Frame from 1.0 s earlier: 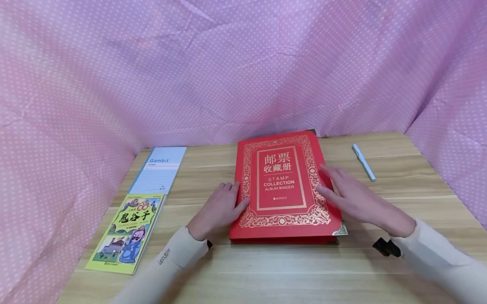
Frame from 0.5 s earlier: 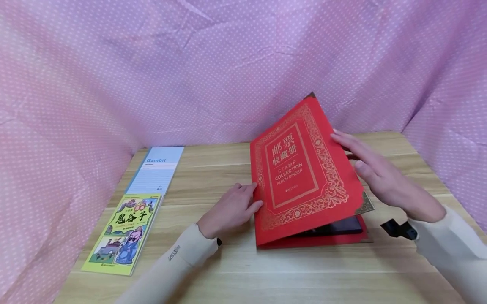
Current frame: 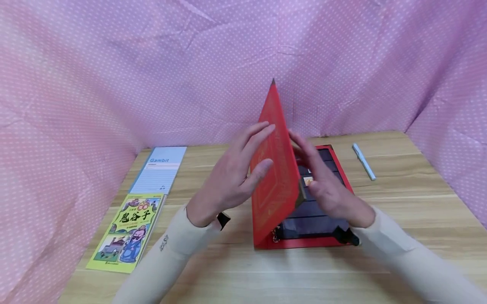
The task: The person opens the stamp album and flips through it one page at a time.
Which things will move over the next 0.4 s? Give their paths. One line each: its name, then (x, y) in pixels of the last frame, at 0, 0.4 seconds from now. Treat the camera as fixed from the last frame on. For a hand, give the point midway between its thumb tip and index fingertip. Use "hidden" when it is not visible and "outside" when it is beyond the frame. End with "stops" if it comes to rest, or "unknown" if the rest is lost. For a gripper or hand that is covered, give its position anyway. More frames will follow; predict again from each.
red stamp album binder: (285, 182) (275, 189)
left hand: (272, 146) (257, 149)
right hand: (300, 159) (270, 182)

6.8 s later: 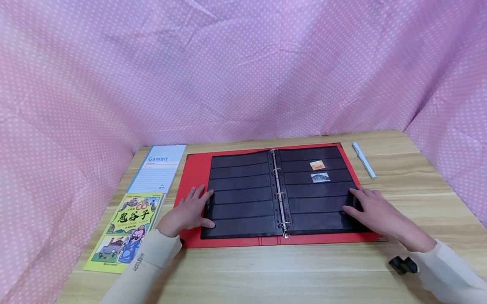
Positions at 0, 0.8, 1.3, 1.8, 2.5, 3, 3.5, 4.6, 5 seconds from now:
black page with orange and gray-blue stamps: (321, 189) (321, 189) (320, 188) (305, 184) (302, 174) (269, 170) (252, 188) (249, 188) (242, 193)
right hand: (346, 201) (346, 194) (344, 192) (332, 186) (339, 161) (285, 201) (276, 213) (270, 204) (266, 209)

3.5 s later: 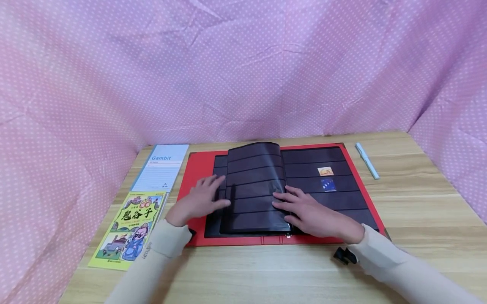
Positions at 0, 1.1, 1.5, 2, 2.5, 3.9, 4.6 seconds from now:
black page with orange and gray-blue stamps: (255, 187) (251, 187) (245, 192) stops
black page with orange and dark blue stamps: (326, 188) (326, 188) (326, 188) (326, 188) (326, 188) (319, 172) (291, 173)
left hand: (224, 190) (219, 206) (216, 208) (215, 205) (217, 200) unknown
right hand: (278, 212) (272, 204) (268, 209) (333, 196) (346, 193) (344, 155) (308, 169)

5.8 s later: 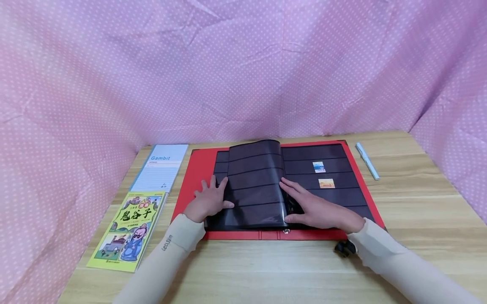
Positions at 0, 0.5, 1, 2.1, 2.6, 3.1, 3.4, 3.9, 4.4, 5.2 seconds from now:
black page with orange and dark blue stamps: (256, 183) (255, 184) (253, 184) (250, 188) (246, 192) stops
black page with light blue and orange stamps: (325, 186) (325, 186) (325, 186) (325, 186) (325, 186) (325, 186) (324, 187) (325, 186) (308, 184) (306, 170)
right hand: (280, 202) (275, 203) (267, 203) (262, 206) (305, 193) (346, 192) (345, 188) (345, 184) (329, 182) (336, 157)

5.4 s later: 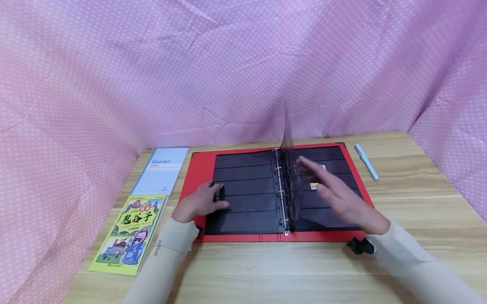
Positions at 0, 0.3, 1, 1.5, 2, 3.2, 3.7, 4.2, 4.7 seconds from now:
black page with light blue and orange stamps: (291, 169) (258, 166) (256, 185) (256, 186) (254, 185) (251, 186) (248, 187) (243, 192) (243, 192)
left hand: (221, 195) (207, 167) (229, 194) (227, 196) (225, 195) (222, 197) (222, 197) (220, 202) (220, 202)
right hand: (307, 172) (283, 199) (272, 211) (283, 193) (279, 193) (268, 194) (266, 197) (296, 189) (346, 195)

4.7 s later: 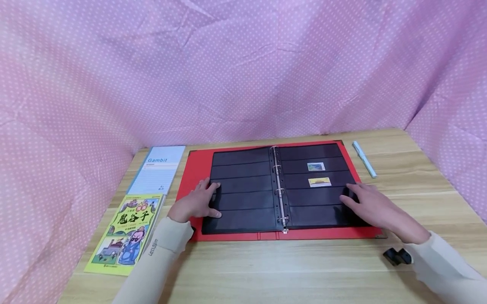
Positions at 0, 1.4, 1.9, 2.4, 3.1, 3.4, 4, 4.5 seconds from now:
black page with green-blue and yellow stamps: (320, 186) (315, 185) (308, 181) (306, 169) (271, 165) (247, 179) (253, 184) (250, 184)
right hand: (344, 193) (335, 186) (332, 177) (341, 161) (283, 192) (274, 208) (279, 201) (275, 199)

